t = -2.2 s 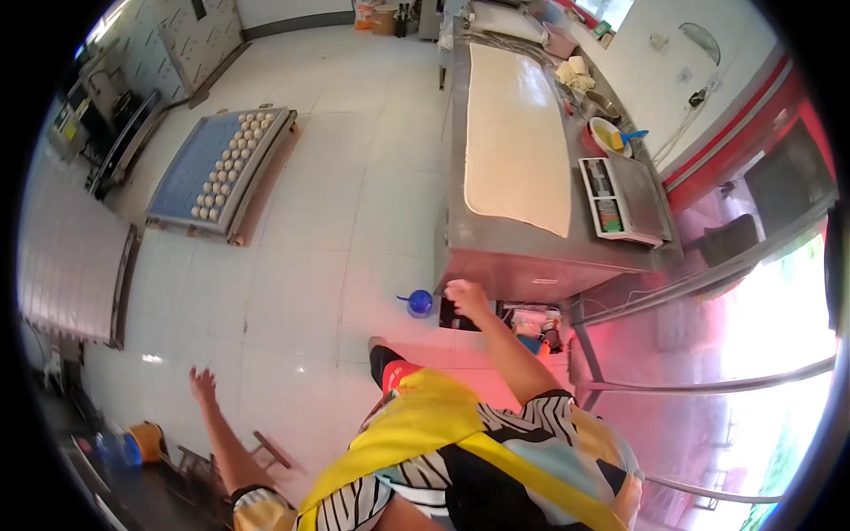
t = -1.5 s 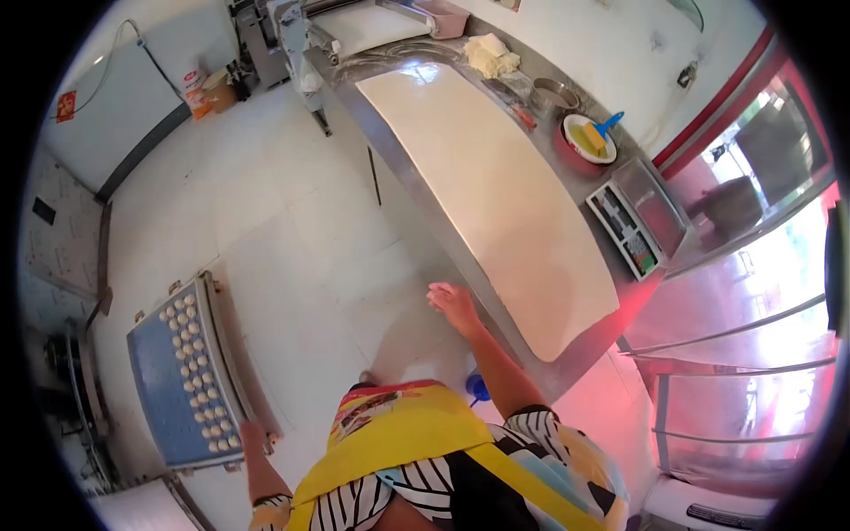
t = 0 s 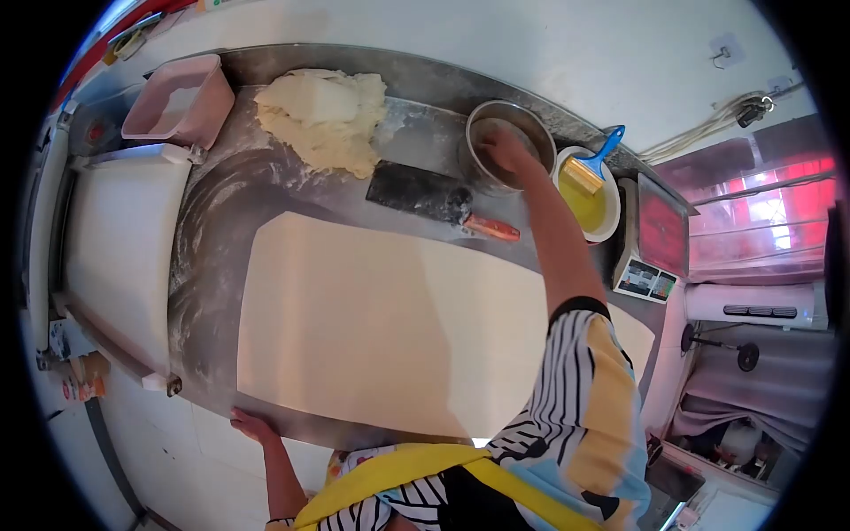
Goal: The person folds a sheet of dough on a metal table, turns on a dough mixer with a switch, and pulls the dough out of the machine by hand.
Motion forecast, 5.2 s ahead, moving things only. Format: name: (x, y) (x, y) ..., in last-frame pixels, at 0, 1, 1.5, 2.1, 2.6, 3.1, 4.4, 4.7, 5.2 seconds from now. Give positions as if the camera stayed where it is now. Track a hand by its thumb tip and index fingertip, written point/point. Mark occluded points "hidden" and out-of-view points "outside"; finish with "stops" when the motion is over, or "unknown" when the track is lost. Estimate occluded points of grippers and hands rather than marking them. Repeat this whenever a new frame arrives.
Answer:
left hand: (230, 409)/(236, 413) (233, 407)/(237, 413) (236, 429)/(235, 425) (249, 427)/(249, 425) (290, 434)/(288, 434) (307, 436)/(304, 439) (269, 442)/(269, 440) (265, 450)/(266, 448) (264, 436)/(265, 434)
right hand: (482, 142)/(486, 136) (462, 127)/(461, 142) (225, 234)/(230, 250) (560, 232)/(555, 243) (686, 316)/(679, 323) (697, 359)/(692, 362) (468, 373)/(460, 383) (275, 371)/(275, 375) (501, 416)/(498, 420)

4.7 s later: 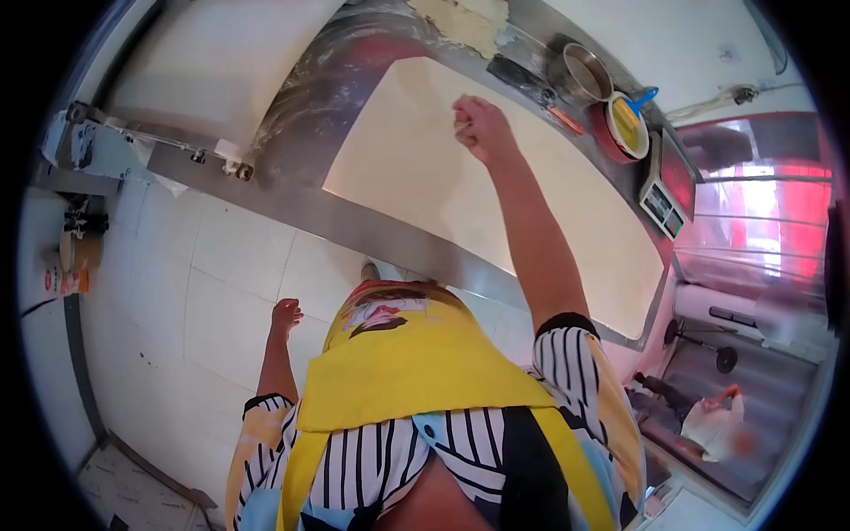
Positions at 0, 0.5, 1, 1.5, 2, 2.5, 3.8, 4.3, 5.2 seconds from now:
left hand: (297, 302)/(297, 303) (302, 283)/(302, 283) (329, 269)/(327, 271) (363, 281)/(358, 282) (391, 272)/(383, 276) (362, 266)/(357, 269) (310, 280)/(306, 279) (324, 284)/(322, 282) (416, 319)/(406, 316)
right hand: (461, 104)/(457, 108) (584, 236)/(582, 241) (624, 256)/(621, 257) (684, 260)/(683, 260) (659, 320)/(658, 321) (607, 276)/(603, 279) (516, 153)/(512, 157) (602, 174)/(600, 176) (583, 77)/(581, 72)

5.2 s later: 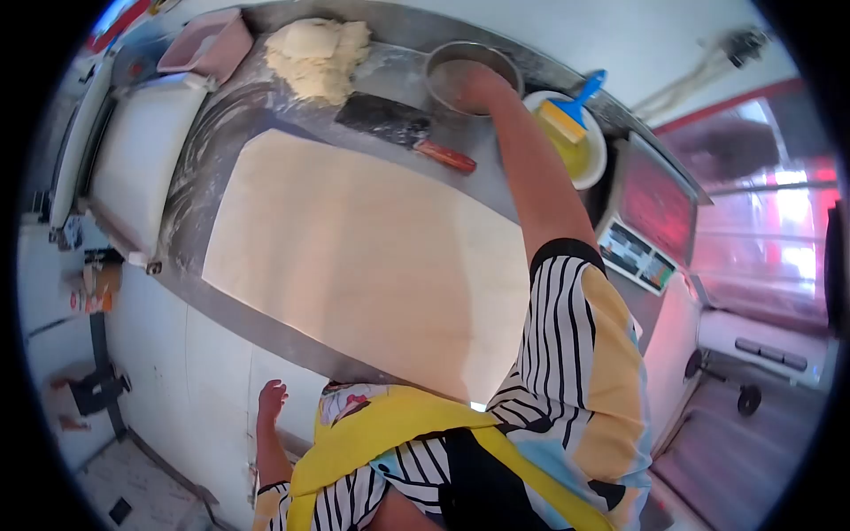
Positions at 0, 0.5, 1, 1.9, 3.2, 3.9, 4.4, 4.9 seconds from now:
long pale dough sheet: (405, 272) (405, 272) (405, 272) (405, 272) (381, 267) (329, 292) (360, 303) (449, 335)
left hand: (283, 386)/(281, 381) (271, 376)/(270, 369) (253, 340)/(255, 337) (234, 341)/(235, 333) (273, 149)/(282, 128) (207, 243)/(210, 238) (207, 284)/(212, 279) (482, 379)/(491, 369)
right hand: (461, 87)/(463, 81) (430, 195)/(430, 201) (600, 353)/(599, 350) (442, 336)/(439, 332) (424, 190)/(437, 171) (360, 344)/(353, 332) (368, 356)/(363, 343) (611, 351)/(622, 334)

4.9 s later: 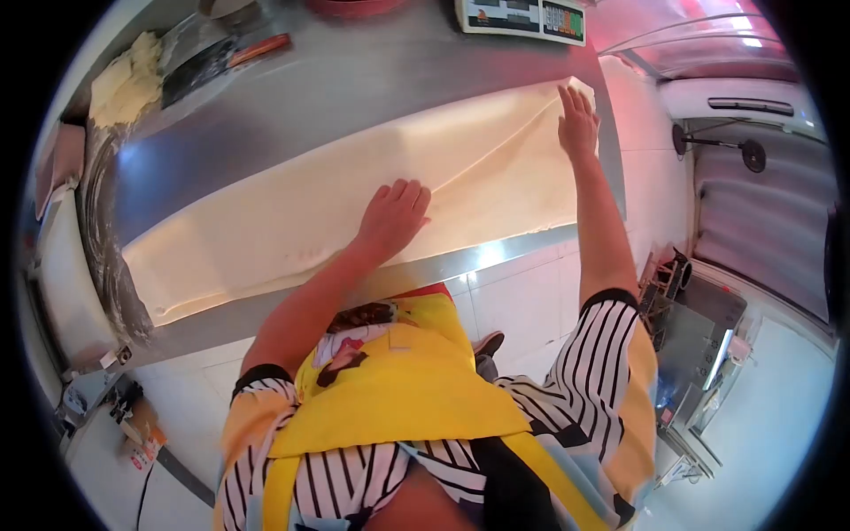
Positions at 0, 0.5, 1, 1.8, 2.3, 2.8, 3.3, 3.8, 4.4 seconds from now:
long pale dough sheet: (379, 202) (422, 195) (386, 202) (311, 218) (377, 204) (379, 200) (372, 187) stops
left hand: (422, 214)/(421, 195) (426, 222)/(432, 215) (429, 240)/(434, 214) (226, 247)/(189, 245) (327, 191)/(285, 167) (588, 179)/(574, 141) (473, 354)/(454, 352) (439, 416)/(434, 418) (428, 476)/(426, 475)
right hand: (564, 115)/(562, 88) (591, 194)/(585, 186) (536, 211)/(550, 186) (417, 219)/(406, 175) (413, 204)/(406, 158) (596, 184)/(605, 154) (599, 198)/(602, 165) (519, 304)/(511, 284) (342, 478)/(335, 474)

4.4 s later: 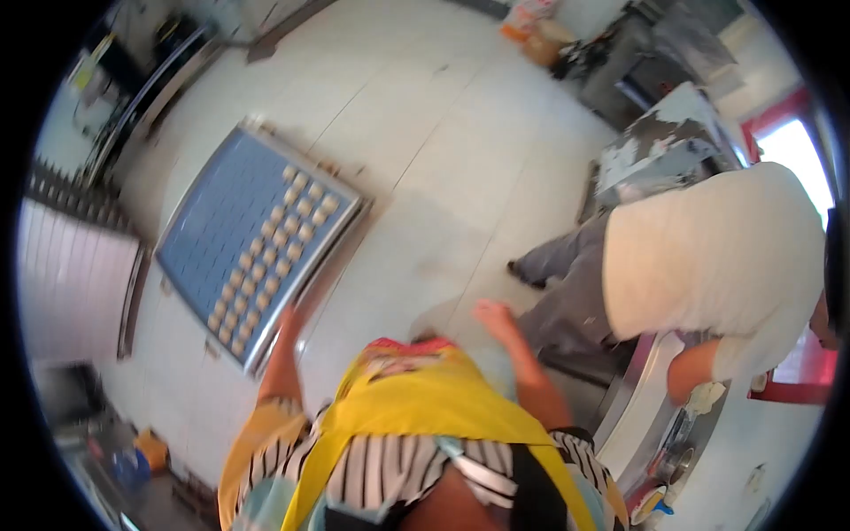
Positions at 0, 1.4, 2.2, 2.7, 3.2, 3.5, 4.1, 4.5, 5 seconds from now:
left hand: (302, 307)/(300, 301) (524, 25)/(521, 25) (652, 24)/(650, 20) (652, 34)/(651, 30) (654, 33)/(654, 31) (655, 33)/(655, 32) (646, 38)/(647, 36) (658, 47)/(658, 45) (652, 37)/(652, 35)
right hand: (478, 313)/(480, 303) (610, 64)/(607, 67) (686, 73)/(685, 76) (697, 87)/(698, 88) (659, 105)/(661, 116) (658, 97)/(662, 109) (660, 92)/(663, 102) (656, 97)/(656, 104) (660, 102)/(659, 105)

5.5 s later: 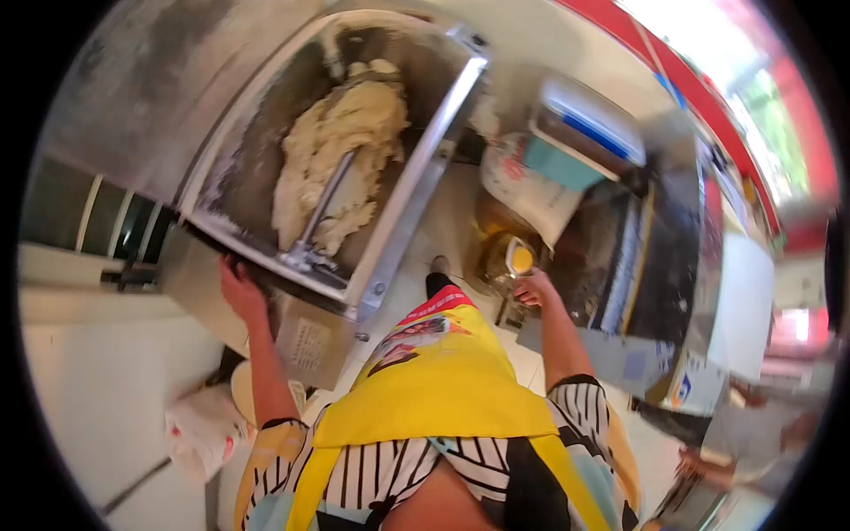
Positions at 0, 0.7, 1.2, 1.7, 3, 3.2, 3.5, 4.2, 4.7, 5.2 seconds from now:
left hand: (238, 267)/(222, 256) (233, 227)/(204, 230) (343, 451)/(355, 481) (509, 321)/(513, 315) (532, 289)/(538, 287) (530, 291)/(537, 290) (521, 305)/(526, 305) (450, 334)/(450, 333) (401, 428)/(401, 425) (222, 283)/(200, 292)
right hand: (517, 280)/(523, 274) (503, 168)/(496, 169) (351, 210)/(336, 218) (381, 262)/(365, 270) (376, 262)/(364, 268) (377, 264)/(362, 268) (377, 263)/(363, 267) (373, 261)/(361, 264) (375, 258)/(357, 259) (385, 33)/(385, 38)

